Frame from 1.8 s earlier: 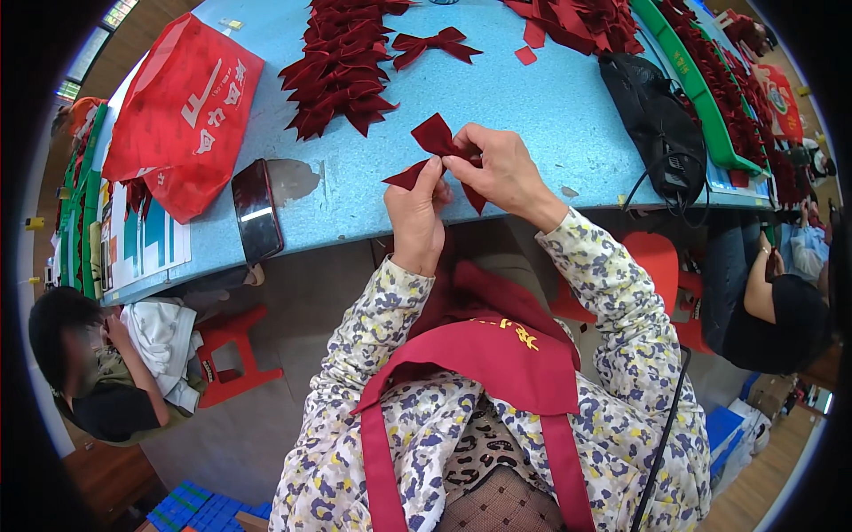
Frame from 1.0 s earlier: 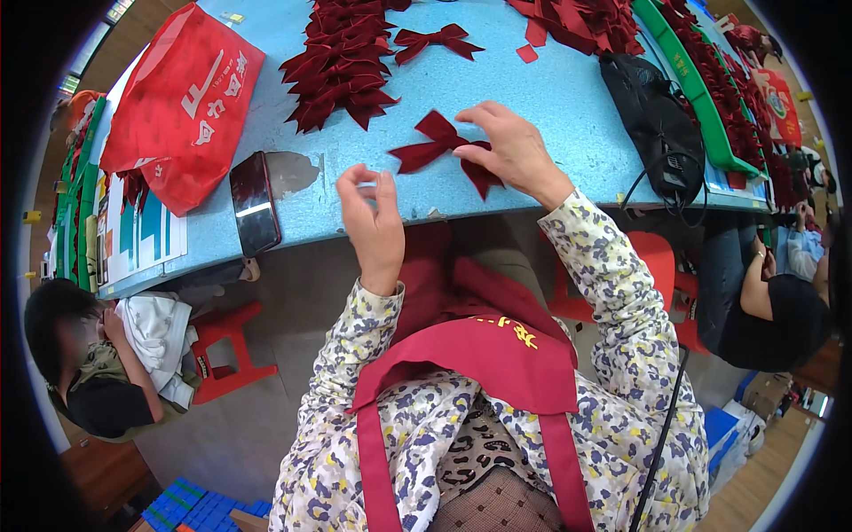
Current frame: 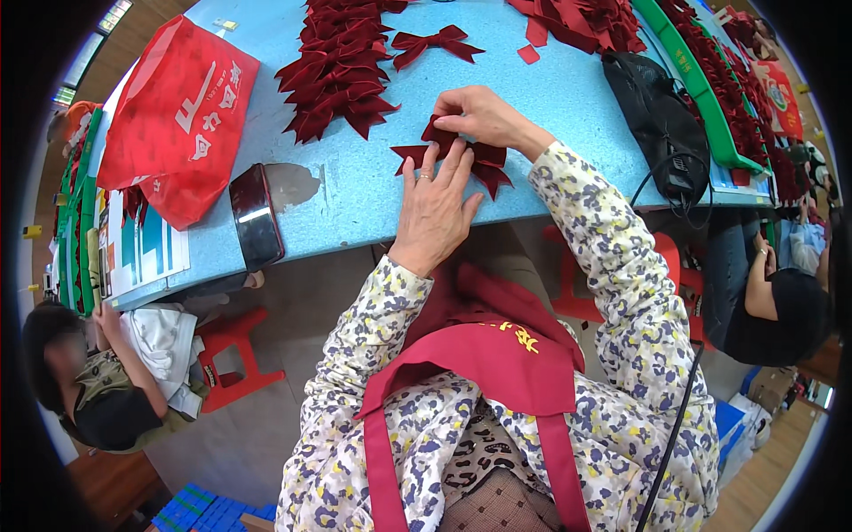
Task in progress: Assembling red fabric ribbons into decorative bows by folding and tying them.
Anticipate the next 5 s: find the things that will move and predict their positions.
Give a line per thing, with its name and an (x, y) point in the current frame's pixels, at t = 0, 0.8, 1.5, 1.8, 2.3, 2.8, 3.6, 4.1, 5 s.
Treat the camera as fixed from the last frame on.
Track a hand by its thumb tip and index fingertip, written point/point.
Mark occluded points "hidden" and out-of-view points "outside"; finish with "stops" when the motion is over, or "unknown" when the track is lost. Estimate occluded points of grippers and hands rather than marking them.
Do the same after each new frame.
dark red ribbon bow: (454, 146) (460, 140) (454, 133) (459, 107) (452, 45) (451, 43) (444, 58) stops
left hand: (477, 198)/(466, 153) (482, 189)/(475, 141) (422, 130)/(387, 88) (444, 107)/(434, 92) (442, 22)/(436, 25) (446, 15)/(440, 15) (443, 35)/(428, 26) (446, 32)/(433, 22) (413, 23)/(419, 26)
right hand: (437, 129)/(439, 122) (487, 88)/(498, 93) (487, 126)/(490, 116) (493, 83)/(495, 80) (484, 0)/(474, 8) (470, 6)/(465, 9) (460, 10)/(459, 10) (454, 29)/(456, 31) (458, 13)/(457, 20)

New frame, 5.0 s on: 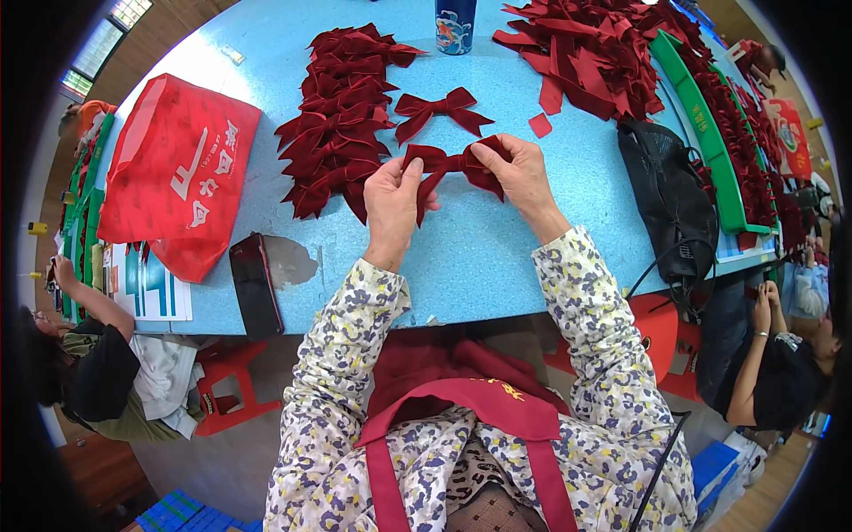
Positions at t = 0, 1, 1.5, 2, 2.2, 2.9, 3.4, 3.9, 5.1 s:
dark red ribbon bow: (454, 162) (464, 153) (464, 153) (464, 153) (464, 153) (477, 130) (483, 130) (483, 130) (476, 141)
left hand: (420, 161)/(427, 160) (466, 200)/(459, 159) (467, 203)/(459, 161) (495, 203)/(486, 163) (449, 153)/(437, 137) (421, 147)/(416, 140) (528, 240)/(507, 244) (518, 256)/(488, 256) (457, 161)/(447, 163)
right hand: (473, 147)/(472, 151) (483, 191)/(481, 178) (496, 152)/(499, 142) (513, 113)/(516, 120) (520, 112)/(525, 110) (525, 109)/(526, 107) (623, 121)/(612, 116) (600, 113)/(586, 110) (505, 128)/(507, 112)

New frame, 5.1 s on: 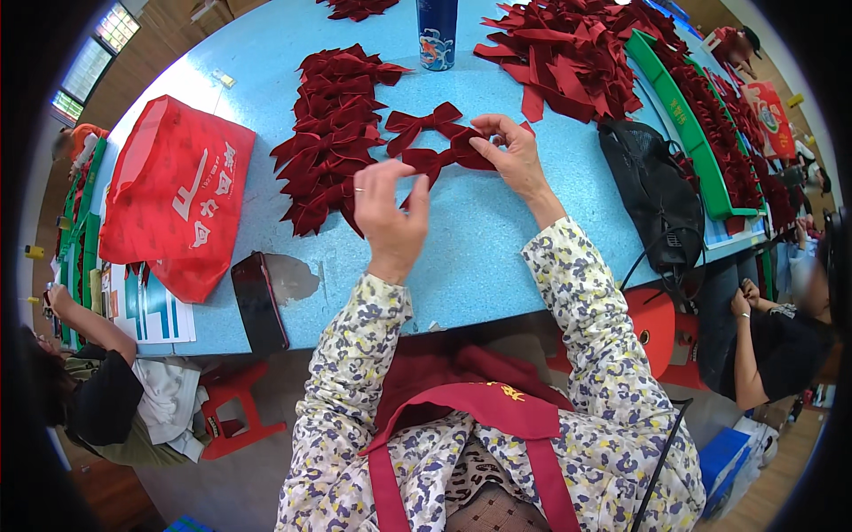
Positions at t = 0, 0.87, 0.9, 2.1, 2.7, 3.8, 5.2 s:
dark red ribbon bow: (447, 156) (436, 194) (434, 190) (443, 184) (450, 186) (459, 183) (462, 186)
left hand: (425, 177)/(417, 179) (441, 187)/(441, 176) (440, 184)/(442, 174) (437, 173)/(447, 168) (450, 173)/(453, 170) (458, 165)/(454, 160) (466, 196)/(459, 186)
right hand: (472, 142)/(474, 127) (480, 135)/(474, 128) (491, 126)/(483, 121) (449, 158)/(446, 174) (450, 155)/(457, 190) (470, 147)/(471, 170) (477, 158)/(477, 165)

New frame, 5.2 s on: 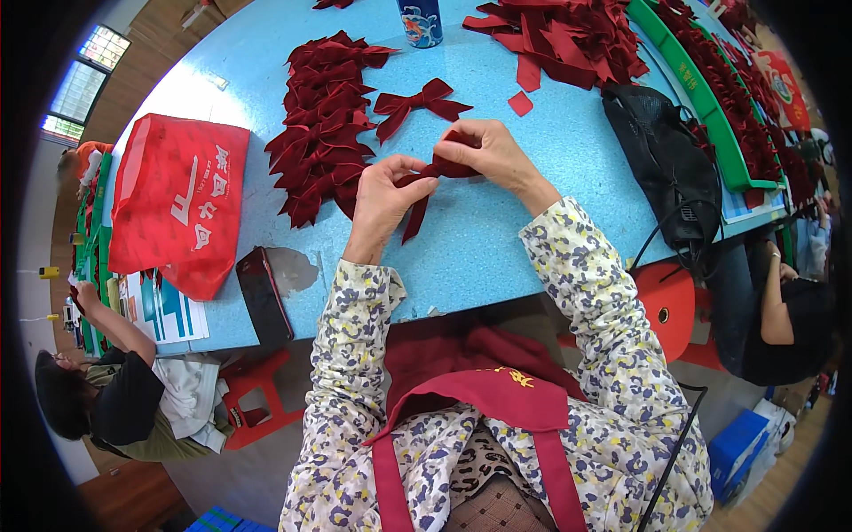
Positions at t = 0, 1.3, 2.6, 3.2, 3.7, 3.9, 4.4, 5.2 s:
dark red ribbon bow: (433, 169) (406, 165) (388, 174) (387, 179) (388, 185) (386, 187) (381, 195) (396, 193)
left hand: (434, 180)/(428, 169) (406, 170)/(393, 162) (382, 172)/(381, 160) (386, 180)/(389, 177) (383, 180)/(389, 181) (373, 175)/(382, 174) (374, 188)/(379, 185) (391, 186)/(393, 188)
right hand: (441, 137)/(445, 144) (415, 160)/(418, 155) (397, 172)/(395, 166) (395, 184)/(391, 177) (395, 192)/(389, 182) (394, 187)/(394, 182) (389, 196)/(388, 192) (403, 197)/(404, 192)

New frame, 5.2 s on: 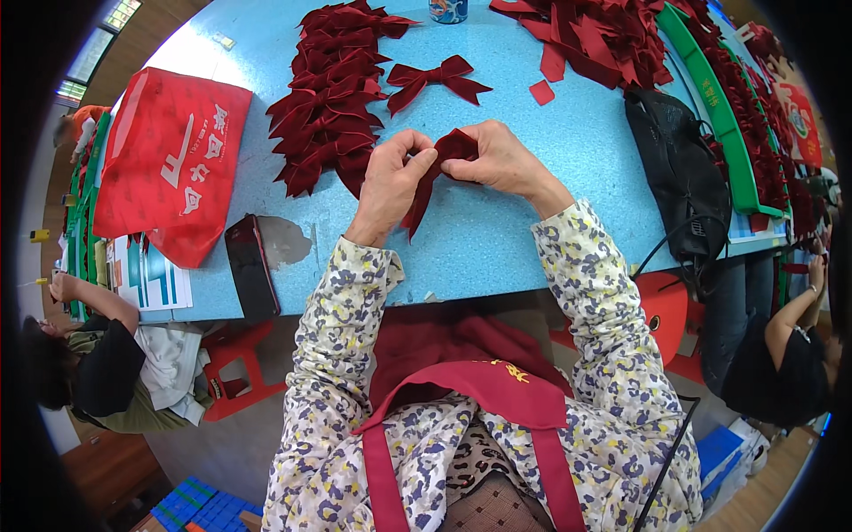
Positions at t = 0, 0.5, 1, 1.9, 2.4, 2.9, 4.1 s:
dark red ribbon bow: (437, 161) (435, 167) (436, 166) (418, 170) (422, 122) (422, 122) (435, 105)
left hand: (433, 153)/(434, 155) (433, 157)/(434, 161) (436, 154)/(435, 160) (415, 160)/(418, 163) (384, 141)/(369, 119) (437, 193)/(418, 142) (399, 149)/(344, 113)
right hand: (444, 168)/(444, 162) (444, 178)/(442, 170) (440, 172)/(439, 168) (428, 160)/(429, 166) (476, 96)/(483, 81) (445, 150)/(435, 122) (455, 127)/(449, 85)

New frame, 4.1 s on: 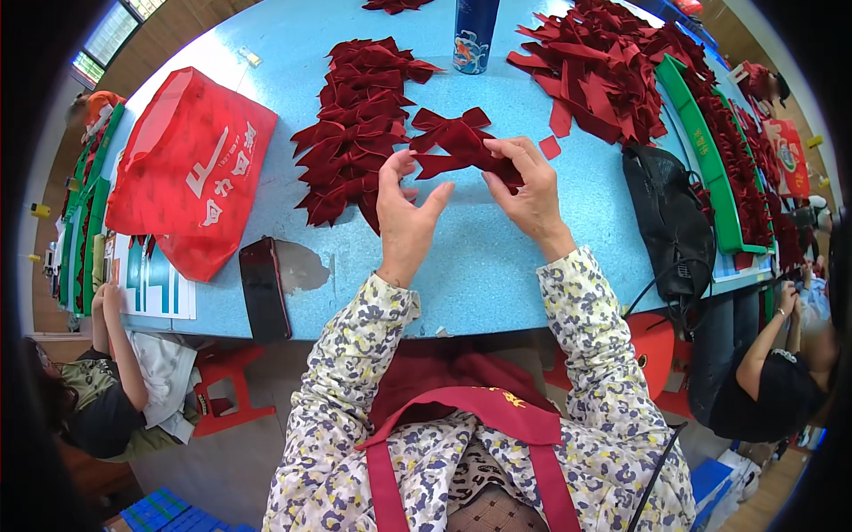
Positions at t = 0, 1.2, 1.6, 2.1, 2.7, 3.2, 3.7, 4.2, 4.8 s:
dark red ribbon bow: (477, 156) (474, 182) (468, 184) (470, 186) (463, 191) (453, 187) (484, 179) (492, 178) (494, 180)
left hand: (449, 186)/(408, 153) (454, 197)/(448, 174) (460, 191)/(458, 175) (467, 190)/(461, 179) (462, 190)/(459, 188) (456, 186)/(450, 185) (474, 174)/(471, 165) (485, 175)/(480, 163) (487, 178)/(485, 164)
right hand: (490, 173)/(491, 143) (476, 200)/(472, 183) (473, 195)/(466, 184) (473, 190)/(468, 184) (468, 195)/(469, 191) (460, 187)/(460, 181) (494, 175)/(494, 168) (499, 182)/(509, 174) (506, 179)/(514, 173)

